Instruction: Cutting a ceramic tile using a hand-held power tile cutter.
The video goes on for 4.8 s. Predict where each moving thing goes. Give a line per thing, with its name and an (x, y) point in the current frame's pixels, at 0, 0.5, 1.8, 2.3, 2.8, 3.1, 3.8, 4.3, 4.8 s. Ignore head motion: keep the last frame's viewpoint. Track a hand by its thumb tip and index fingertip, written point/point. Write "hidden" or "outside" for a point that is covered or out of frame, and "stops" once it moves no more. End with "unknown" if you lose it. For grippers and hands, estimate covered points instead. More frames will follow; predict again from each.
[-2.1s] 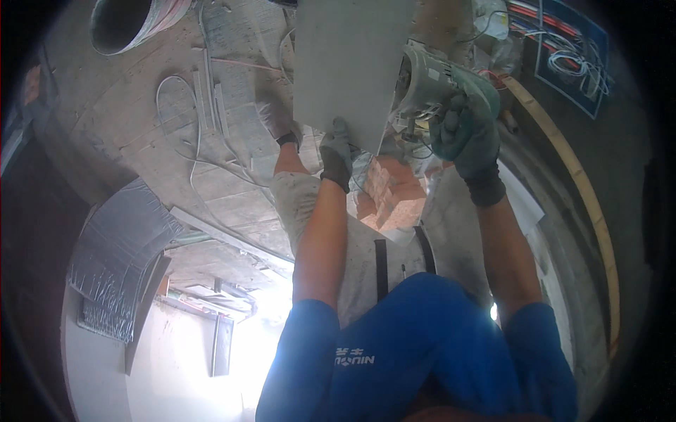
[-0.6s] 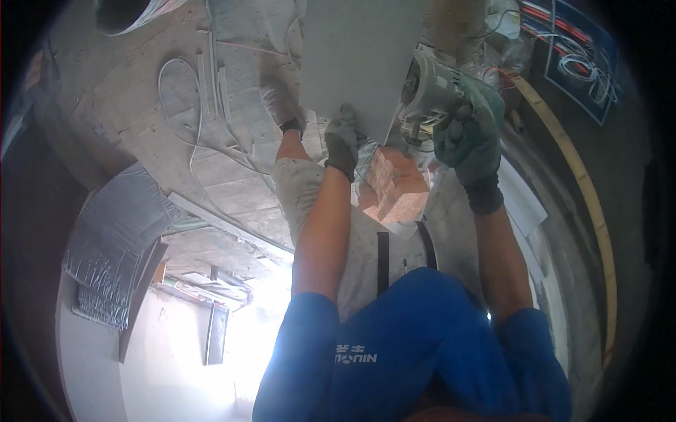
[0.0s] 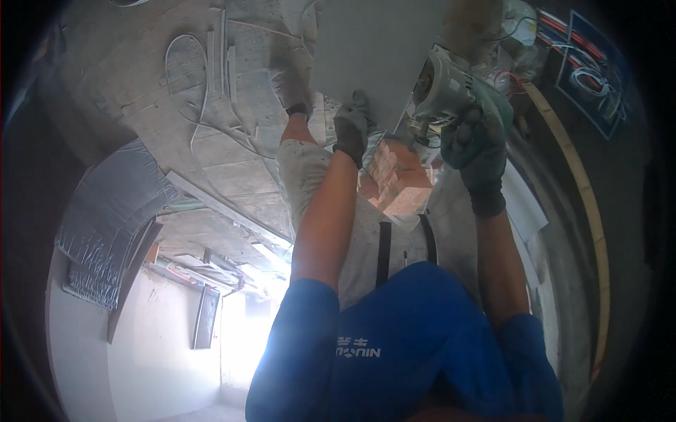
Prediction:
green hand-held power tile cutter: (457, 95) (456, 102) (445, 120) (445, 123) (465, 81) (455, 97) (443, 125) (440, 128) (437, 131)
right hand: (481, 122)/(473, 114) (477, 126)/(463, 119) (466, 143)/(452, 132) (470, 143)/(455, 137) (489, 119)/(478, 106) (487, 124)/(472, 112) (464, 150)/(449, 140) (462, 153)/(446, 141) (458, 156)/(445, 136)

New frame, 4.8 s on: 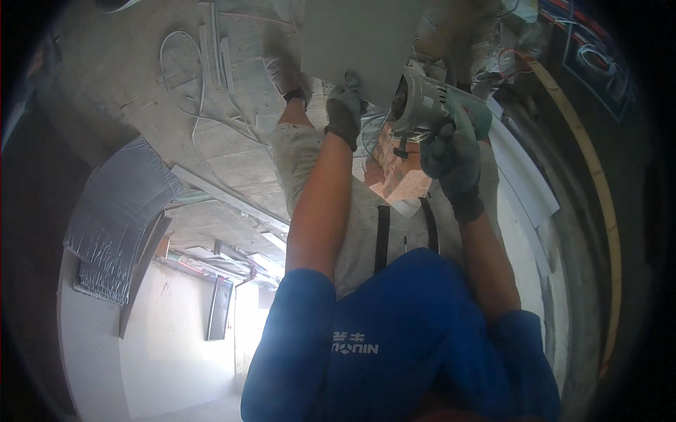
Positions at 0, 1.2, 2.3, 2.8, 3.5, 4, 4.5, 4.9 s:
wide gray ceramic tile: (361, 30) (365, 35) outside hidden hidden hidden hidden hidden
green hand-held power tile cutter: (435, 109) (436, 117) (546, 27) (500, 56) (455, 6) outside stops
left hand: (352, 69)/(361, 82) (353, 70)/(361, 84) (342, 94)/(369, 112) outside outside outside outside outside
right hand: (458, 134)/(445, 113) (453, 139)/(439, 128) (565, 22)/(554, 21) (511, 58)/(508, 61) (463, 0)/(469, 6) outside (517, 78)/(511, 79) (527, 190)/(523, 195)

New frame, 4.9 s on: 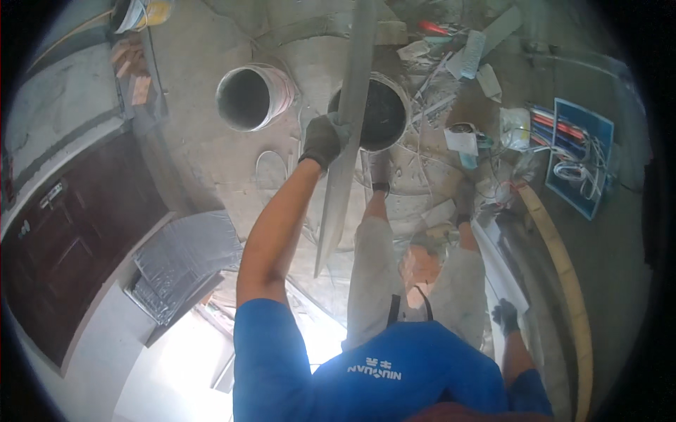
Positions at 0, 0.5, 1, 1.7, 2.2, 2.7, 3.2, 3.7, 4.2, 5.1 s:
wide gray ceramic tile: (351, 121) (253, 98) (205, 92) (226, 106) (240, 118) (235, 110) stops
narrow gray tile strip: hidden hidden hidden hidden hidden (491, 289) (487, 289) (527, 334) (584, 325) hidden
left hand: (344, 127)/(339, 125) (259, 138)/(259, 128) (217, 111)/(217, 111) (208, 121)/(207, 124) (222, 121)/(218, 122) (289, 217)/(285, 207) (281, 215)/(266, 207) (453, 241)/(458, 210) (557, 326)/(599, 316) unknown
right hand: (502, 295)/(500, 298) (484, 317)/(478, 322) (478, 340)/(474, 342) (484, 351)/(480, 356) (482, 364)/(480, 363) (461, 347)/(459, 349) (510, 328)/(505, 325) (548, 352)/(550, 347) unknown

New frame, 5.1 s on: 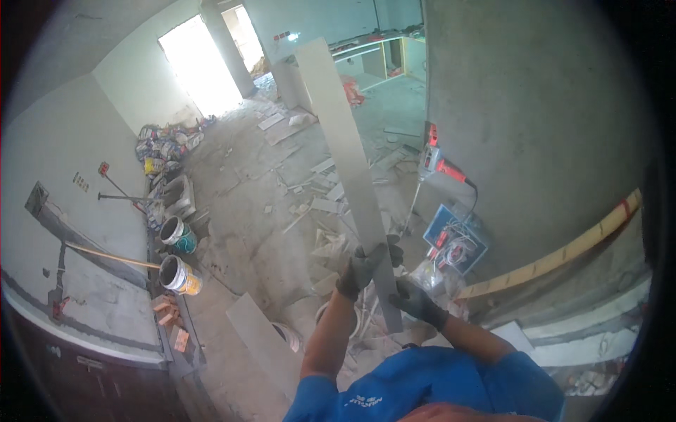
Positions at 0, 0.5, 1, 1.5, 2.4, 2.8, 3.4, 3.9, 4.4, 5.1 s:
green hand-held power tile cutter: (405, 308) (405, 308) (405, 308) (405, 308) (385, 295) (342, 259) (337, 261) stops
narrow gray tile strip: (354, 174) (346, 268) (353, 325) (355, 317) (352, 311) (355, 303) stops
left hand: (382, 244)/(394, 239) (345, 269)/(356, 274) (348, 314)/(352, 324) (344, 299)/(346, 306) (342, 302)/(344, 308) (346, 300)/(347, 306) stops
right hand: (391, 298)/(390, 286) (388, 329)/(384, 329) (381, 354)/(385, 356) (385, 349)/(386, 351) (390, 273)/(383, 285) (340, 239)/(339, 248) (333, 241)/(333, 251) stops

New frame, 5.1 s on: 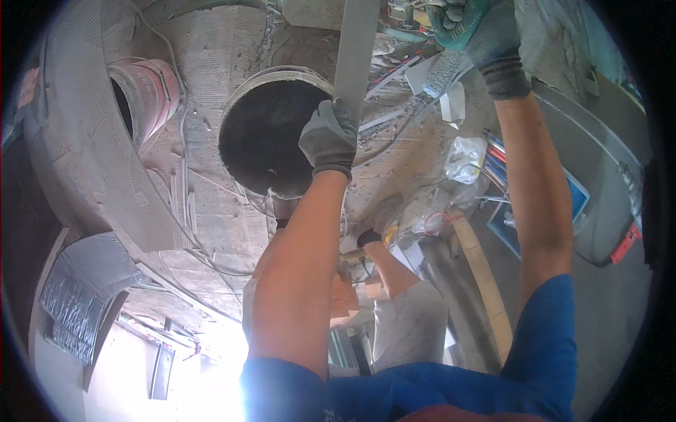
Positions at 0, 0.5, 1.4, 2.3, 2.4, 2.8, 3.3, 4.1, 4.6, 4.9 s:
green hand-held power tile cutter: (446, 17) (447, 17) (434, 12) (431, 13) (430, 13) (425, 12) (424, 14) (429, 18) stops
right hand: outside outside outside outside outside outside outside outside outside outside/(450, 0)

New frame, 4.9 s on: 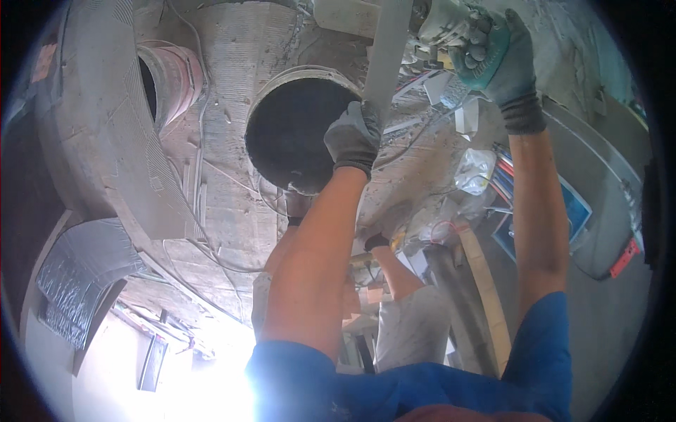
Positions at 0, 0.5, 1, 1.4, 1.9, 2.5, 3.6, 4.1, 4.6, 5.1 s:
green hand-held power tile cutter: (461, 37) (458, 41) (454, 46) (454, 51) (450, 61) (449, 72) (450, 71) (442, 83) (439, 95) (434, 106)
right hand: (501, 17)/(479, 20) (500, 20)/(476, 28) (499, 25)/(480, 40) (497, 30)/(470, 38) (497, 42)/(467, 48) (493, 51)/(465, 60) (495, 50)/(471, 62) (488, 64)/(466, 72) (487, 78)/(458, 83) (483, 92)/(457, 101)

